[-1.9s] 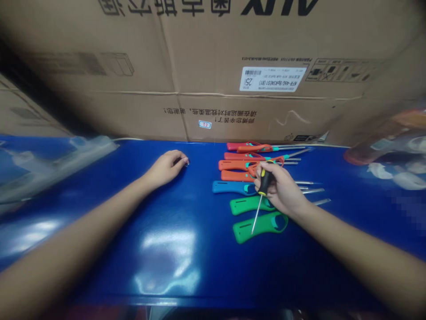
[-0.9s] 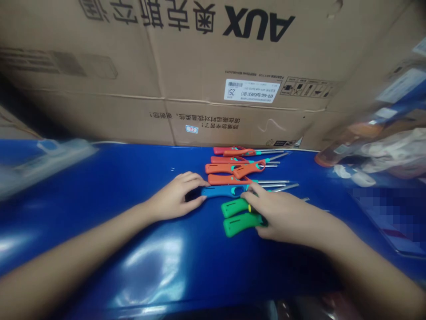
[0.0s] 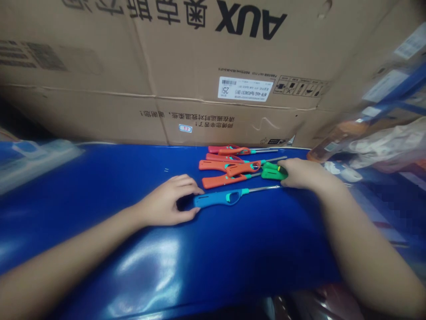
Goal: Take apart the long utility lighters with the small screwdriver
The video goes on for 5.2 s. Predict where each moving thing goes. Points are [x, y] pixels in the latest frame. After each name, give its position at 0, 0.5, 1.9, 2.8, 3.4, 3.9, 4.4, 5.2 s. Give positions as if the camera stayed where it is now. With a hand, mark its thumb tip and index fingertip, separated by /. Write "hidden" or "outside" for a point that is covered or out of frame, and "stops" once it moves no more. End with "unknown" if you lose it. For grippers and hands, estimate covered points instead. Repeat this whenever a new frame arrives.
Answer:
small black and yellow screwdriver: [282, 170] [279, 180] [256, 171] [284, 173] [286, 169] [250, 172] [207, 192] [209, 198]
blue utility lighter: [224, 197] [229, 199] [225, 214] [225, 214] [225, 214] [234, 220] [209, 224] [208, 225]
green utility lighter: [273, 175] [270, 182] [305, 181] [286, 186] [290, 182] [296, 184] stops
green utility lighter: [270, 167] [271, 174] [300, 172] [277, 173] [279, 167] [291, 173] stops
orange utility lighter: [223, 180] [228, 180] [217, 192] [220, 199] [219, 200] [228, 203] [197, 208] [197, 208]
orange utility lighter: [242, 168] [242, 168] [236, 172] [219, 185] [217, 186] [230, 188] [196, 195] [196, 195]
left hand: [198, 209]/[206, 198] [209, 214]/[223, 188] [193, 191]/[206, 184] [210, 222]/[220, 193] [207, 221]/[219, 193] [221, 228]/[228, 188] [207, 237]/[212, 215] [209, 238]/[214, 219]
right hand: [283, 181]/[278, 169] [281, 186]/[282, 185] [247, 174]/[241, 165] [270, 177]/[283, 178] [273, 176]/[287, 172] [238, 147]/[235, 160] [196, 185]/[198, 182] [198, 189]/[201, 190]

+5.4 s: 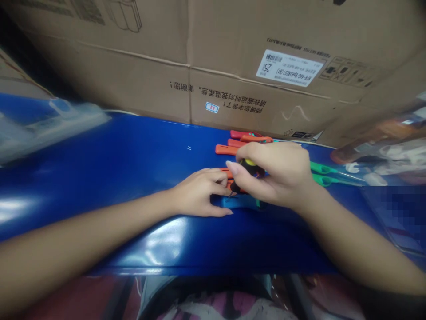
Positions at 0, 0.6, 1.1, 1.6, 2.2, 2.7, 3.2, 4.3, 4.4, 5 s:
right hand: [227, 167]/[238, 171] [230, 174]/[235, 169] [242, 172]/[240, 171] [234, 170]/[241, 169] [239, 177]/[239, 173] [239, 171]/[236, 169] [238, 180]/[237, 175] [236, 179]/[236, 175] [240, 177]/[234, 173] [239, 175]/[229, 162]

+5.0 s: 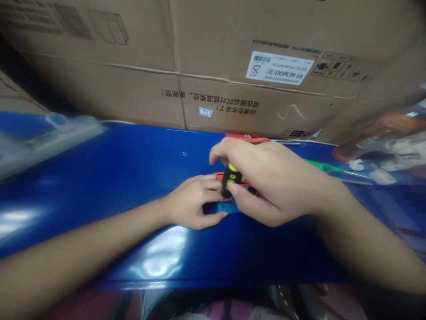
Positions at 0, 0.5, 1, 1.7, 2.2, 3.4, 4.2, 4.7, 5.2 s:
small black and yellow screwdriver: [231, 180] [235, 180] [237, 182] [234, 183] [238, 182] [282, 165] [253, 203] stops
blue utility lighter: [229, 207] [228, 207] [229, 209] [224, 208] [230, 208] [247, 207] [234, 207] stops
left hand: [226, 215]/[229, 206] [225, 215]/[227, 203] [225, 215]/[226, 206] [224, 213]/[224, 206] [225, 214]/[227, 205] [226, 214]/[223, 208] [219, 209]/[222, 211] [221, 210]/[220, 208] [228, 206]/[218, 204]
right hand: [225, 184]/[217, 169] [229, 184]/[221, 172] [227, 185]/[227, 175] [231, 189]/[227, 182] [231, 187]/[229, 180] [262, 140]/[271, 158] [244, 218]/[252, 209] [244, 215]/[245, 208] [243, 216]/[247, 209]

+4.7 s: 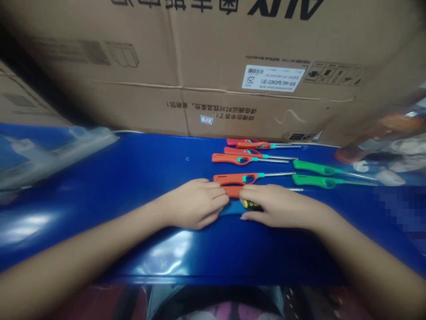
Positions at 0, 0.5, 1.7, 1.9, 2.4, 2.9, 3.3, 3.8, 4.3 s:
small black and yellow screwdriver: [251, 205] [251, 205] [251, 206] [251, 205] [251, 205] [250, 206] [250, 206] [271, 161] [219, 157]
left hand: [221, 210]/[220, 209] [228, 207]/[218, 205] [216, 209]/[217, 206] [220, 207]/[219, 209] [186, 151]/[183, 158] [187, 155]/[182, 163] [187, 155]/[183, 162] [209, 194]/[215, 185] [214, 200]/[221, 189]
right hand: [243, 216]/[245, 210] [242, 217]/[247, 210] [243, 217]/[246, 210] [243, 217]/[244, 210] [243, 216]/[247, 210] [242, 215]/[245, 210] [243, 216]/[243, 210] [255, 160]/[253, 166] [210, 149]/[210, 142]

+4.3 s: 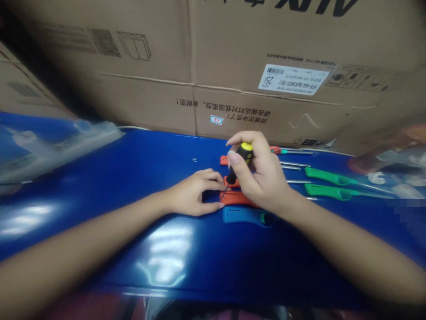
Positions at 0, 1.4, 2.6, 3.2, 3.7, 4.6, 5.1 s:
right hand: [229, 155]/[228, 147] [227, 164]/[227, 162] [231, 165]/[230, 162] [231, 164]/[226, 156] [228, 164]/[228, 159] [231, 165]/[226, 162] [229, 169]/[225, 161]

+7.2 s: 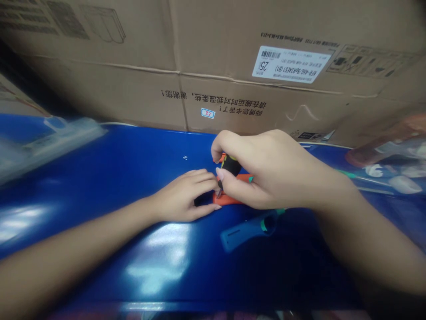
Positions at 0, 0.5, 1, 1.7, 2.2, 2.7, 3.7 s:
small black and yellow screwdriver: [230, 167] [231, 170] [229, 170] [228, 167] [233, 168] [229, 169] [252, 179]
orange utility lighter: [228, 200] [231, 199] [231, 199] [223, 201] [231, 199] [231, 200] [241, 199]
right hand: [222, 171]/[220, 161] [220, 172]/[220, 165] [219, 172]/[214, 159] [221, 171]/[206, 147] [222, 166]/[213, 152] [219, 173]/[217, 160] [260, 186]/[262, 191]

